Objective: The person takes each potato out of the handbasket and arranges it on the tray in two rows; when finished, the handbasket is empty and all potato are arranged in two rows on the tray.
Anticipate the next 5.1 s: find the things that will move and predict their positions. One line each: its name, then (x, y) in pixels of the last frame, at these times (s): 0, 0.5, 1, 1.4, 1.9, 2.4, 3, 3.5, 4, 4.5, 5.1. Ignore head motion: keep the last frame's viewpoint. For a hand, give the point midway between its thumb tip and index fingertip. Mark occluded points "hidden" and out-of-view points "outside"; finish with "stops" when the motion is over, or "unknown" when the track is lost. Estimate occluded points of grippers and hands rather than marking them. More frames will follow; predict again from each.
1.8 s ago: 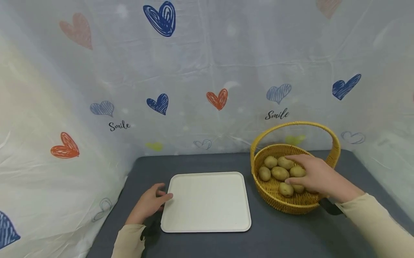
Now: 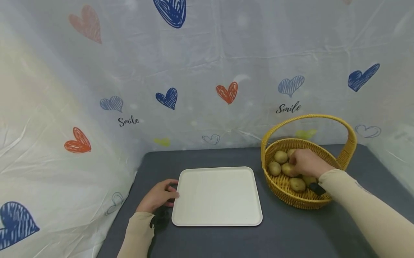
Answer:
oval yellow-brown potato: (289, 169) (282, 165) (233, 174) (202, 177) (194, 179) stops
right hand: (291, 172) (280, 167) (232, 175) (200, 178) (192, 179) (192, 180) (192, 180) (192, 176) (243, 178) (317, 175) (321, 181)

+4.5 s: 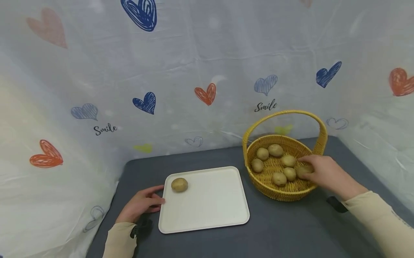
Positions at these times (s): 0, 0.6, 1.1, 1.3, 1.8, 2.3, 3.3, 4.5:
oval yellow-brown potato: (304, 172) (303, 172) (303, 171) (303, 168) (267, 168) (221, 177) (199, 183) (199, 185)
right hand: (297, 168) (302, 174) (302, 173) (299, 170) (266, 170) (219, 178) (197, 183) (196, 185)

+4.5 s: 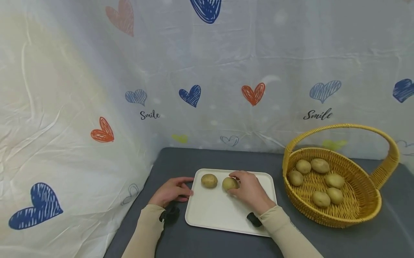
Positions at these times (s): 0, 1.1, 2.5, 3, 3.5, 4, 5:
oval yellow-brown potato: (320, 166) hidden (321, 166) (321, 167) (300, 176) (259, 180) (249, 184)
right hand: (227, 184) (299, 172) (320, 165) (320, 167) (298, 177) (259, 182) (248, 186)

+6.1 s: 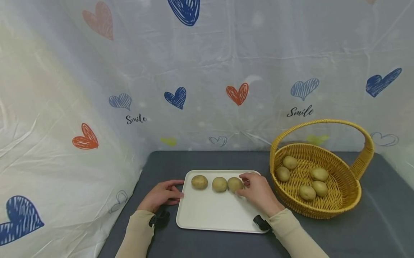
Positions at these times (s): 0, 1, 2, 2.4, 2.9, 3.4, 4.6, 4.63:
right hand: (236, 185) (237, 185) (239, 184) (238, 184) (241, 183) (294, 171) (319, 175) (319, 175)

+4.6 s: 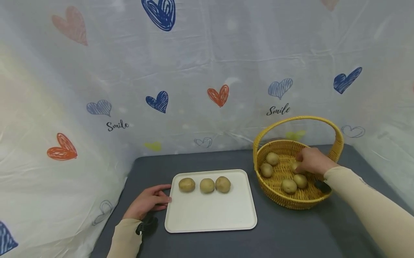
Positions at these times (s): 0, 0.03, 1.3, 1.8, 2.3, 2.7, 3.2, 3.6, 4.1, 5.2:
oval yellow-brown potato: (299, 168) (299, 168) (241, 181) (238, 184) stops
right hand: (299, 168) (298, 169) (239, 181) (236, 182) (236, 183) (236, 182) (234, 180) (239, 184) (290, 177) (298, 180)

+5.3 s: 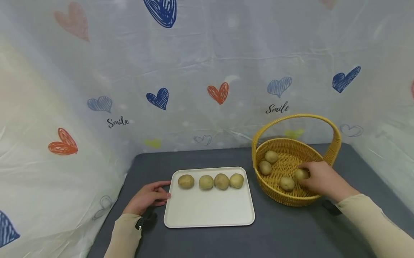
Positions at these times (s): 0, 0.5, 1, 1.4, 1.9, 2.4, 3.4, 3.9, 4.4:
small yellow-brown potato: (301, 175) (280, 172) (222, 185) (189, 194) (177, 203) stops
right hand: (298, 176) (276, 174) (218, 186) (184, 196) (173, 205) (177, 204) (201, 191) (265, 164) (271, 152)

